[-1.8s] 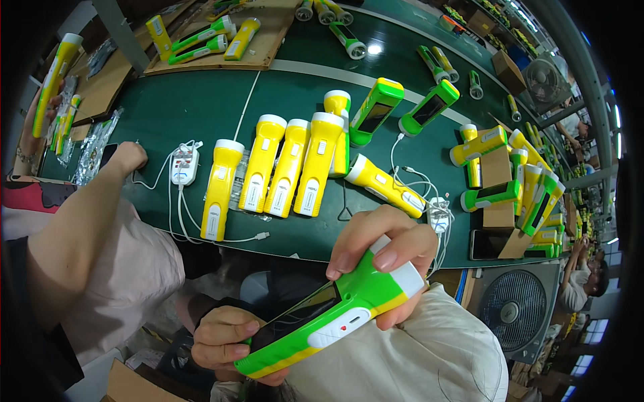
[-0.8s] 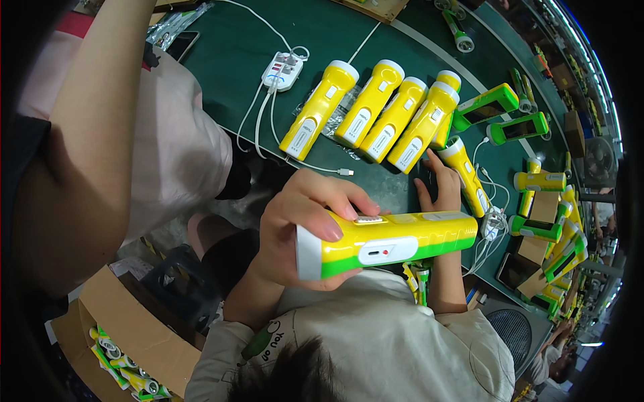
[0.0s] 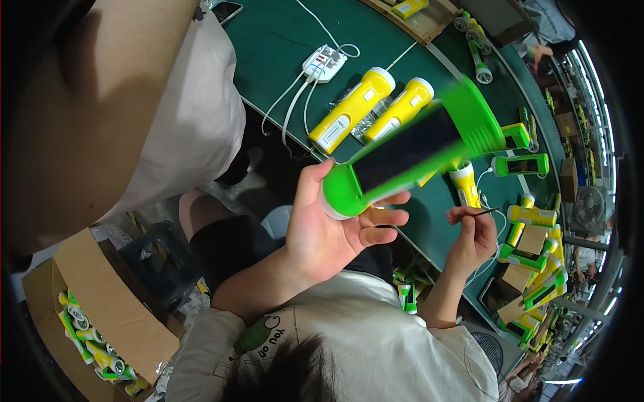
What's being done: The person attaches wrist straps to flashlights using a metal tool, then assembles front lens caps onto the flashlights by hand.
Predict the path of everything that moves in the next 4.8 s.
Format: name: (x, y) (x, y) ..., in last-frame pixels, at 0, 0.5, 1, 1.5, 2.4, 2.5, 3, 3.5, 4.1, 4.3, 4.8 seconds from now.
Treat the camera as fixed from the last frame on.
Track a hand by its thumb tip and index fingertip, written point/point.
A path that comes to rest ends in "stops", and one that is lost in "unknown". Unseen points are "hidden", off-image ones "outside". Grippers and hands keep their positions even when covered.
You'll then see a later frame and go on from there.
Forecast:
green and yellow solar flashlight: (408, 153) (402, 131) (418, 169) (394, 151) (341, 127) (340, 124) (319, 115) (295, 117) (395, 168) (421, 217) (422, 233)
metal tool with triangular handle: (479, 213) (437, 218) (421, 231) (411, 213) (390, 210) (390, 210) (365, 261) (344, 296) (352, 273) (388, 303) (405, 307)
left hand: (327, 158)/(391, 170) (334, 159)/(372, 180) (379, 237)/(350, 185) (377, 222)/(358, 156) (333, 229)/(298, 111) (330, 230)/(292, 109) (314, 240)/(286, 113) (298, 254)/(310, 127) (305, 236)/(370, 135) (331, 246)/(412, 179) (354, 271)/(414, 197)
right hand: (465, 215)/(468, 210) (428, 228)/(440, 215) (411, 240)/(431, 225) (418, 230)/(428, 211) (403, 249)/(408, 198) (396, 268)/(416, 234) (359, 293)/(427, 322) (344, 334)/(460, 351) (323, 321)/(379, 354) (353, 369)/(404, 373) (400, 350)/(404, 360)

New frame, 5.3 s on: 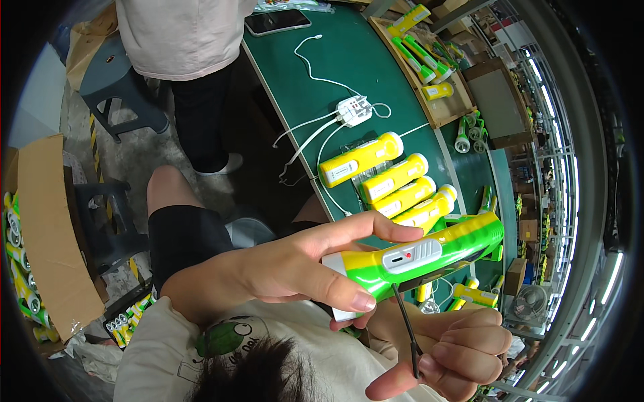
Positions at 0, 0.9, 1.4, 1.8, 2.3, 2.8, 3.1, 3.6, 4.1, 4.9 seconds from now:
green and yellow solar flashlight: (415, 259) (397, 196) (397, 212) (396, 212) (411, 224) (413, 254) (411, 262) (398, 294) (395, 287) (386, 109)
left hand: (364, 312)/(406, 236) (349, 270)/(355, 199) (364, 268)/(357, 200) (362, 290)/(366, 196) (389, 291)/(383, 203) (350, 245)/(383, 279) (352, 258)/(384, 288) (347, 303)/(370, 270) (344, 302)/(368, 265) (365, 126)/(357, 97)
right hand: (356, 400)/(432, 370) (349, 257)/(383, 205) (356, 262)/(377, 219) (348, 259)/(372, 212) (365, 266)/(389, 224) (429, 272)/(422, 227) (438, 277)/(410, 227) (390, 325)/(423, 267) (391, 322)/(417, 260) (399, 239)/(391, 227)

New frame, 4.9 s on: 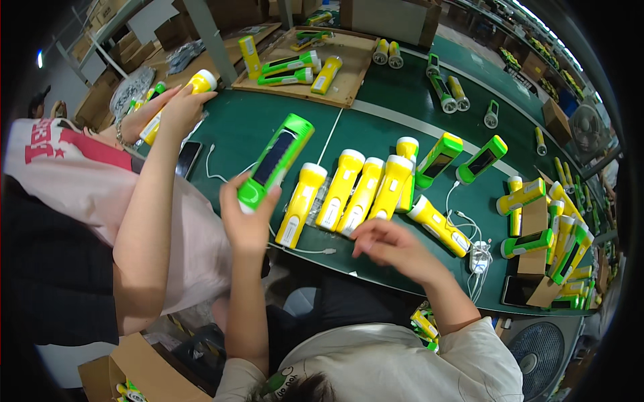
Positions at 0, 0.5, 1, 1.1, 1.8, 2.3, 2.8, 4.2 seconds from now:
green and yellow solar flashlight: (275, 161) (252, 128) stops
green and yellow solar flashlight: (300, 205) (300, 205) (300, 205) (302, 202) (316, 215) (326, 218) (322, 225) (319, 246)
left hand: (272, 190)/(249, 179) (253, 143)/(235, 135) (305, 226)/(289, 199) (300, 234)/(285, 202) (289, 234)/(315, 241) (299, 240)/(323, 239) (296, 227)/(315, 214) (311, 297)/(264, 267)
right hand: (365, 245)/(355, 239) (293, 313)/(285, 312) (295, 308)/(290, 304) (297, 310)/(291, 306) (315, 277)/(300, 275) (320, 263)/(303, 266) (324, 251)/(304, 257) (335, 278)/(305, 249)

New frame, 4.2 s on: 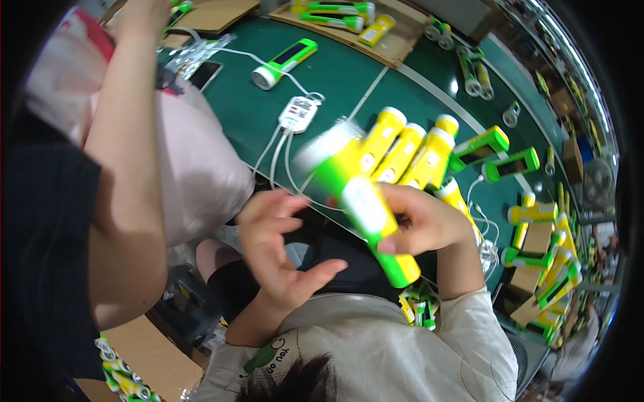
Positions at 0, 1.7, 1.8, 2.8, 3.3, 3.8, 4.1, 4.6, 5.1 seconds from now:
green and yellow solar flashlight: (362, 206) (345, 304) (344, 303) (310, 314) (305, 308) (293, 309) (296, 300) (304, 311) (297, 308)
metal tool with triangular handle: hidden (368, 259) (368, 258) (360, 296) (350, 273) (348, 261) (352, 273) (353, 265) (349, 244)
left hand: (344, 265)/(293, 219) (368, 275)/(347, 250) (366, 270)/(348, 249) (335, 301)/(322, 285) (337, 287)/(310, 269) (226, 300)/(310, 260) (266, 340)/(315, 263) (242, 246)/(320, 255) (229, 266)/(308, 247)
right hand: (376, 247)/(340, 205) (443, 244)/(451, 226) (442, 238)/(448, 225) (385, 300)/(388, 300) (365, 285)/(373, 271) (368, 264)/(369, 234) (383, 253)/(368, 238) (386, 283)/(365, 241) (372, 252)/(355, 220)

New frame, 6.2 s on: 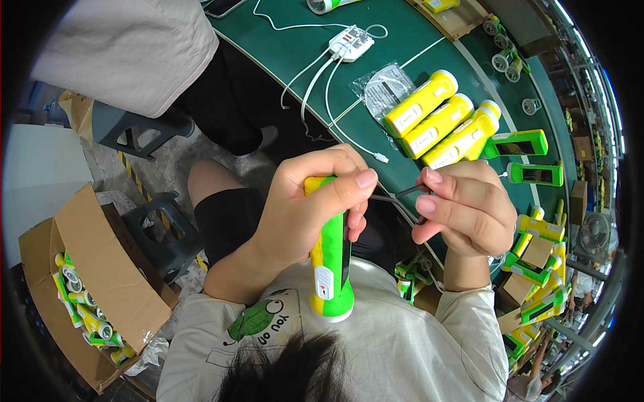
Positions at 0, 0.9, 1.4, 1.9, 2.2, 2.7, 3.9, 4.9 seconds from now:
green and yellow solar flashlight: (331, 249) (321, 226) (314, 226) (310, 270) (293, 262) (302, 261) (314, 262) (294, 257)
metal tool with triangular handle: (397, 200) (380, 184) (374, 169) (385, 219) (373, 220) (393, 217) (383, 213) (382, 210)
left hand: (364, 176)/(350, 207) (270, 126)/(336, 190) (286, 104)/(342, 170) (289, 179)/(333, 191) (289, 241)/(328, 182) (344, 267)/(330, 193) (333, 272)/(306, 179) (255, 268)/(304, 176)
right hand: (403, 239)/(420, 198) (407, 180)/(405, 181) (411, 159)/(385, 149) (396, 253)/(397, 186) (385, 227)/(388, 189) (407, 210)/(397, 198) (413, 189)/(396, 205) (397, 238)/(402, 193)

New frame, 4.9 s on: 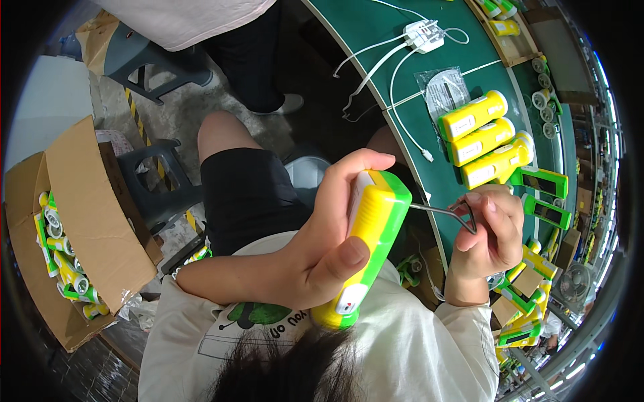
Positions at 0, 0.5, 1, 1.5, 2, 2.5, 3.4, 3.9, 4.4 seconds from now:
green and yellow solar flashlight: (366, 246) (383, 253) (354, 241) (354, 263) (356, 261) (362, 250) (381, 141) (506, 187) (522, 197)
metal tool with triangular handle: (450, 212) (453, 245) (442, 215) (442, 253) (441, 245) (446, 237) (490, 158) (470, 217) hidden
left hand: (354, 261)/(372, 155) (353, 337)/(411, 205) (383, 160)/(401, 171) (401, 186)/(412, 200) (366, 171)/(406, 193) (347, 196)/(397, 184) (308, 107)/(307, 55) (444, 271)/(419, 194) (474, 272)/(446, 196)
right hand: (459, 243)/(471, 201) (462, 263)/(477, 221) (451, 245)/(464, 218) (434, 273)/(475, 272) (448, 256)/(456, 265) (445, 256)/(528, 220) (510, 172)/(499, 162) (468, 220)/(475, 221) (475, 211)/(485, 203)

